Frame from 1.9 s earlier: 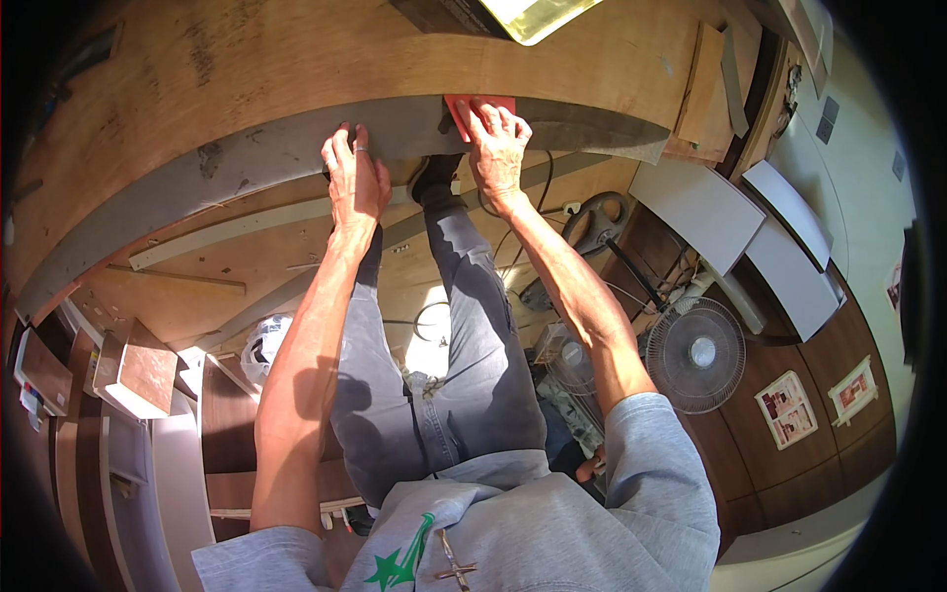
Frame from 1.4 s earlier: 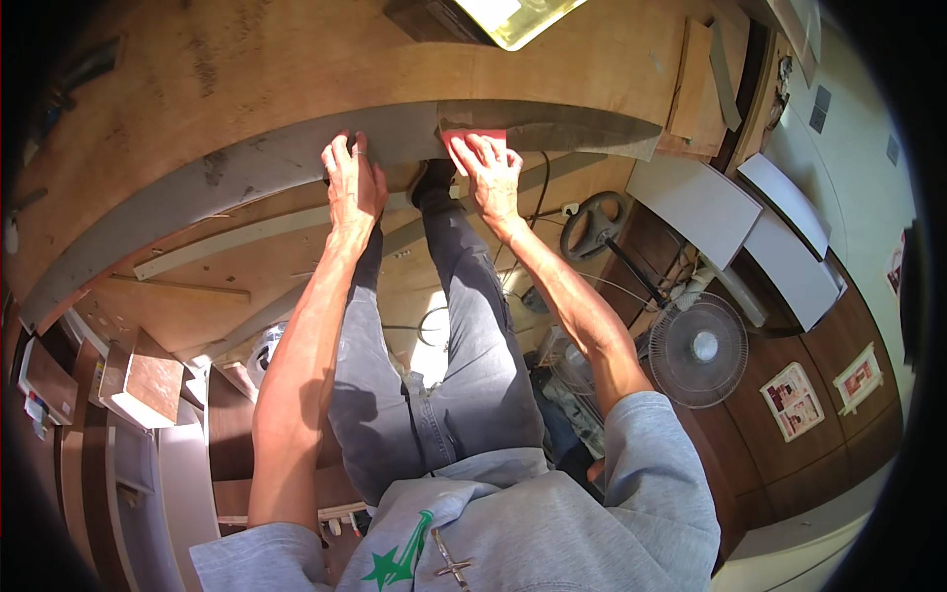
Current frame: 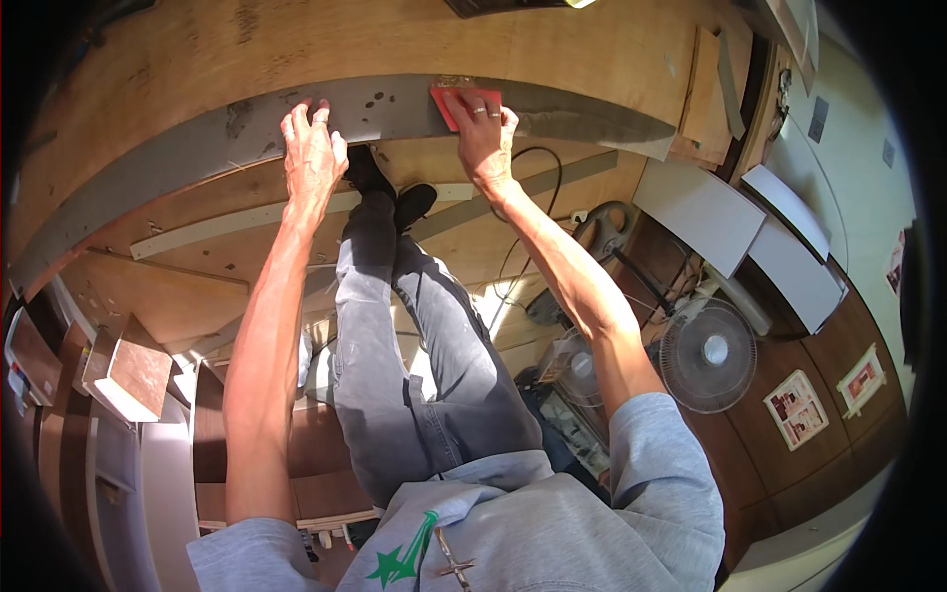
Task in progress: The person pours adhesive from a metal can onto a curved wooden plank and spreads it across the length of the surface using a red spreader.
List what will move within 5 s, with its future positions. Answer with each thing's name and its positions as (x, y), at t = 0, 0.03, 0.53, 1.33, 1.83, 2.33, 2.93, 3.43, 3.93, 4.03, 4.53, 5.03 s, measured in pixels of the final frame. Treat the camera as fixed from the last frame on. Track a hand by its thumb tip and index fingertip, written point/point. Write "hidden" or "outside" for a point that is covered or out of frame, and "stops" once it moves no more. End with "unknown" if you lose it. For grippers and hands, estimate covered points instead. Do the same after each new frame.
red plastic spreader: (465, 105) (463, 107) (468, 93) (469, 112) (446, 126) (424, 98) (434, 96) (431, 94) (431, 93) (431, 93) (426, 99) (441, 153)
right hand: (464, 122)/(448, 94) (465, 125)/(448, 96) (469, 109)/(453, 83) (472, 129)/(452, 103) (455, 142)/(436, 116) (427, 116)/(408, 90) (437, 112)/(419, 86) (432, 112)/(414, 84) (433, 108)/(416, 82) (433, 111)/(416, 84) (437, 114)/(419, 88) (444, 172)/(426, 147)

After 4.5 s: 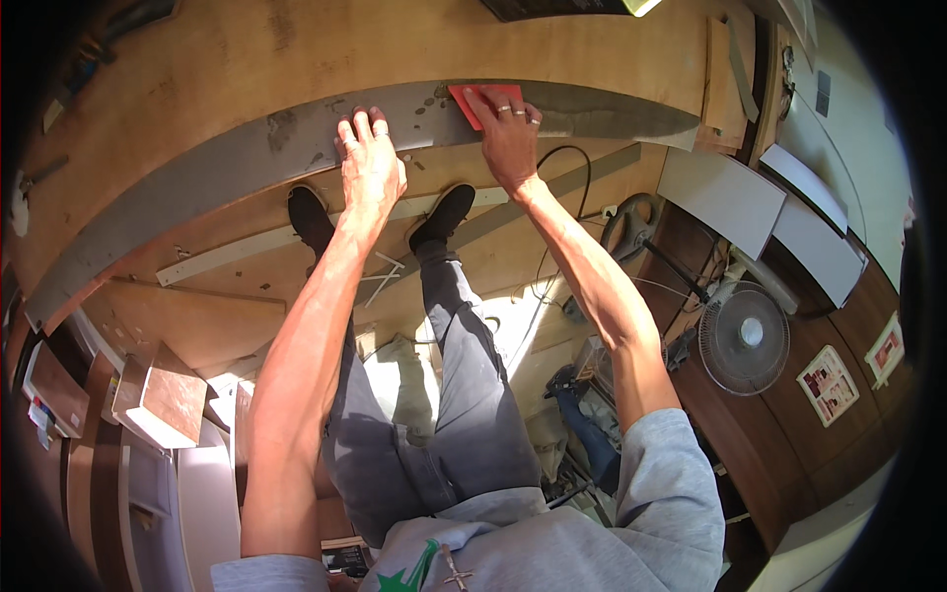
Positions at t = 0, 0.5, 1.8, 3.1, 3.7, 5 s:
red plastic spreader: (484, 104) (500, 158) (463, 129) (468, 176) (429, 100) (435, 101)
left hand: (393, 158)/(376, 111) (389, 149)/(383, 108) (336, 158)/(327, 117) (336, 155)/(329, 117) (335, 153)/(331, 115) (272, 180)/(244, 146)
right hand: (495, 118)/(476, 93) (504, 176)/(486, 152) (470, 144)/(450, 119) (476, 187)/(456, 162) (434, 116)/(412, 91) (439, 119)/(417, 94)

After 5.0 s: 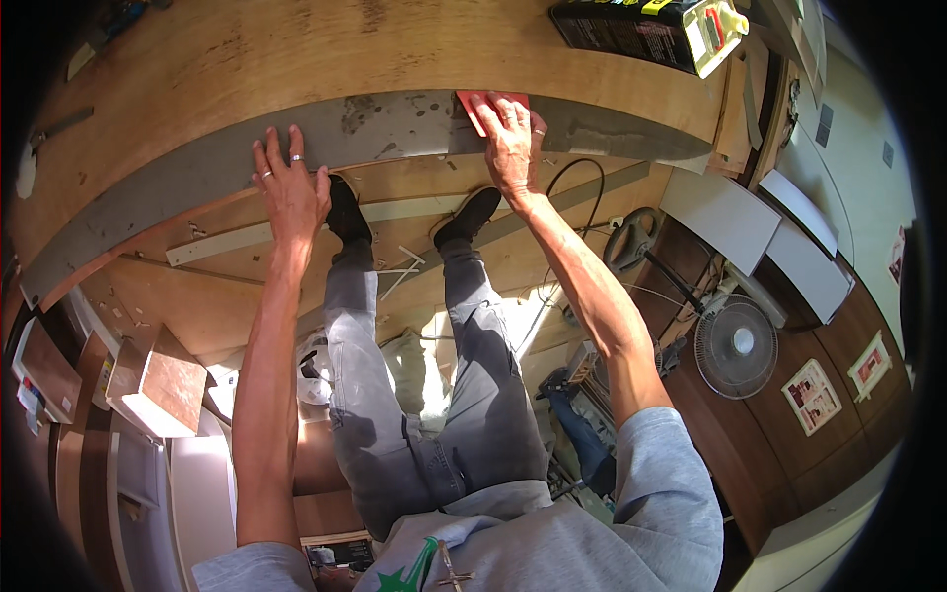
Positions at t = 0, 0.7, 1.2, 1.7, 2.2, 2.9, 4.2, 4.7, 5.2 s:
red plastic spreader: (491, 110) (489, 159) (458, 123) (454, 115) (460, 110) (462, 114) (413, 133) (423, 132) (423, 139)
right hand: (492, 126)/(476, 100) (493, 177)/(476, 153) (461, 144)/(443, 114) (453, 136)/(437, 107) (461, 131)/(444, 101) (466, 133)/(448, 105) (420, 157)/(398, 125) (428, 152)/(410, 122) (431, 162)/(411, 131)

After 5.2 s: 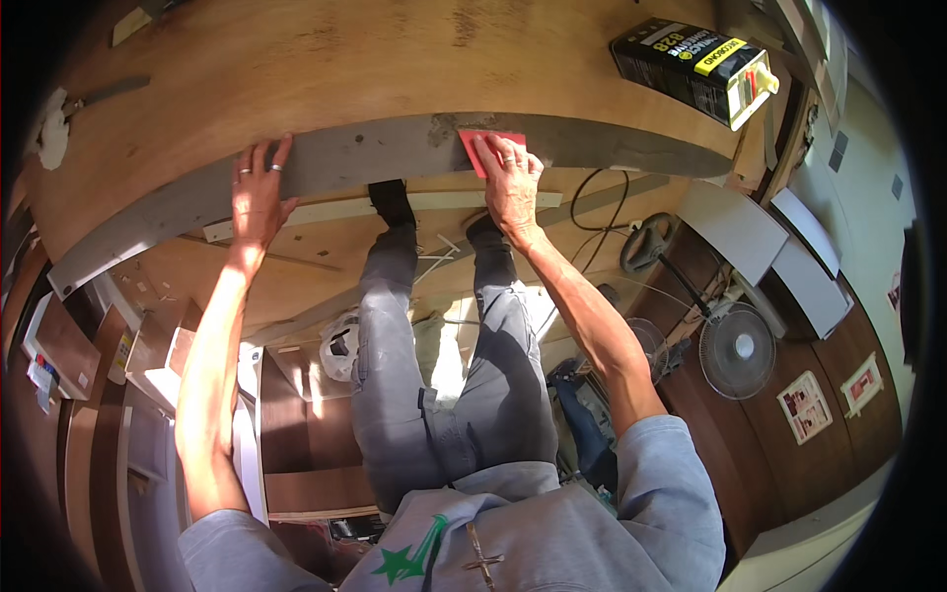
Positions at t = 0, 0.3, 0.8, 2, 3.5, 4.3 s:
red plastic spreader: (490, 148) (496, 149) (496, 150) (491, 126) (488, 205) (489, 126)
left hand: (293, 196)/(288, 133) (293, 183)/(285, 124) (228, 106)/(195, 99) (229, 103)/(195, 94) stops
right hand: (494, 169)/(481, 140) (502, 171)/(486, 142) (502, 166)/(486, 141) (498, 146)/(480, 118) (499, 216)/(484, 192) (490, 143)/(476, 115)

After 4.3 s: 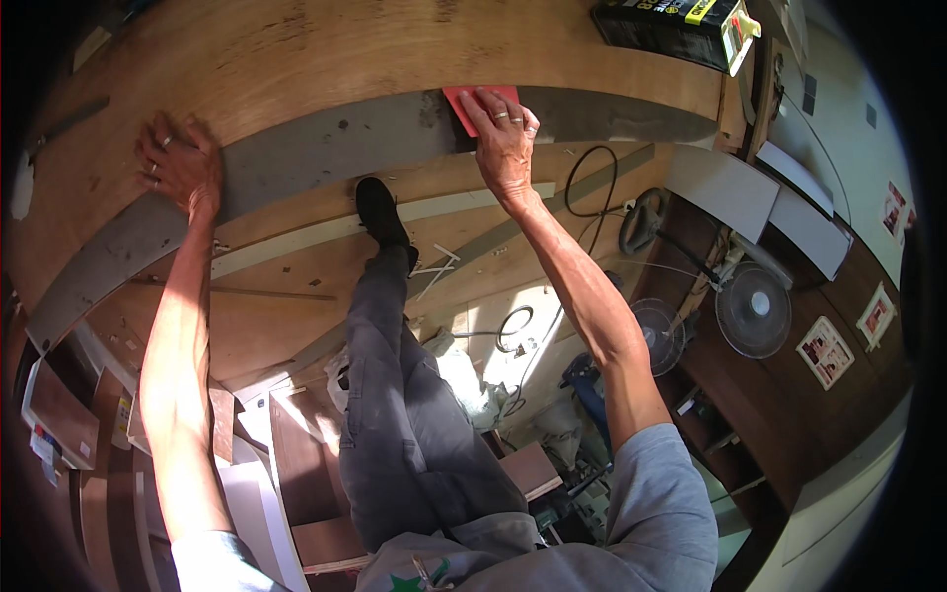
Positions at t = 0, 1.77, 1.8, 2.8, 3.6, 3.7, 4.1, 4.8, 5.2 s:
red plastic spreader: (479, 107) (486, 184) (489, 185) (440, 112) (440, 111) (440, 111) (436, 126) (456, 176) (436, 119)
right hand: (483, 126)/(465, 97) (498, 191)/(474, 165) (502, 194)/(480, 167) (445, 134)/(422, 105) (444, 131)/(422, 101) (444, 131)/(422, 102) (446, 145)/(422, 117) (470, 194)/(444, 167) (453, 139)/(425, 109)

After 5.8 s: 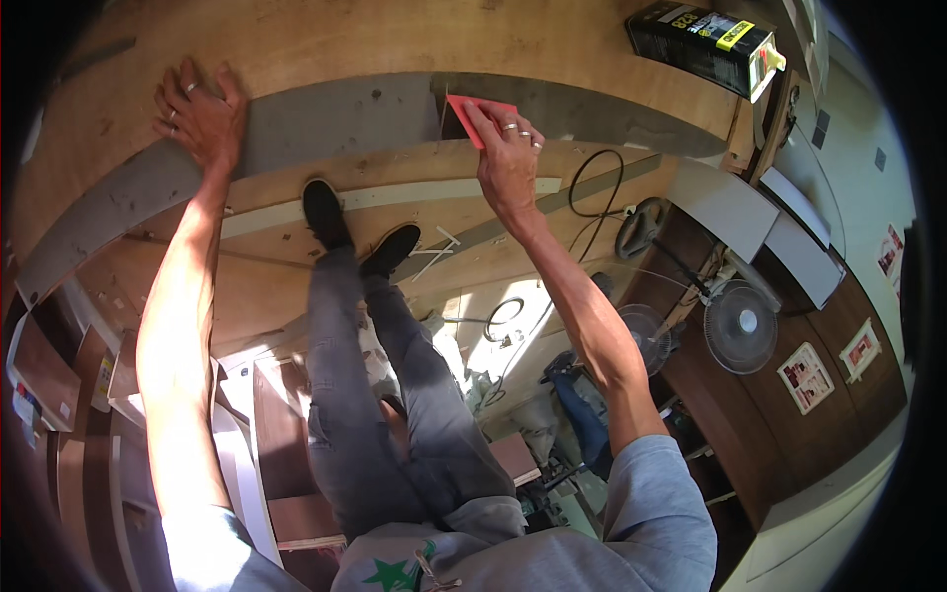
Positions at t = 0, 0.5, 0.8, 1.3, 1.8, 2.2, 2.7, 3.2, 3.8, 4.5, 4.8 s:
red plastic spreader: (479, 117) (475, 111) (467, 112) (455, 101) (435, 100) (475, 115) (424, 111) (464, 102) (457, 107) (441, 100) (443, 128)
left hand: (228, 65)/(188, 55) (376, 152)/(362, 141) (434, 150)/(415, 144) (247, 351)/(231, 347) (163, 159)/(136, 147) (173, 116)/(149, 109) (173, 106)/(153, 98) stops
right hand: (487, 135)/(471, 105) (490, 131)/(474, 97) (487, 130)/(470, 99) (482, 120)/(463, 90) (442, 122)/(424, 94) (486, 138)/(480, 106) (440, 136)/(432, 101) (471, 119)/(454, 90) (466, 123)/(444, 97) (456, 115)/(429, 88) (452, 144)/(429, 123)

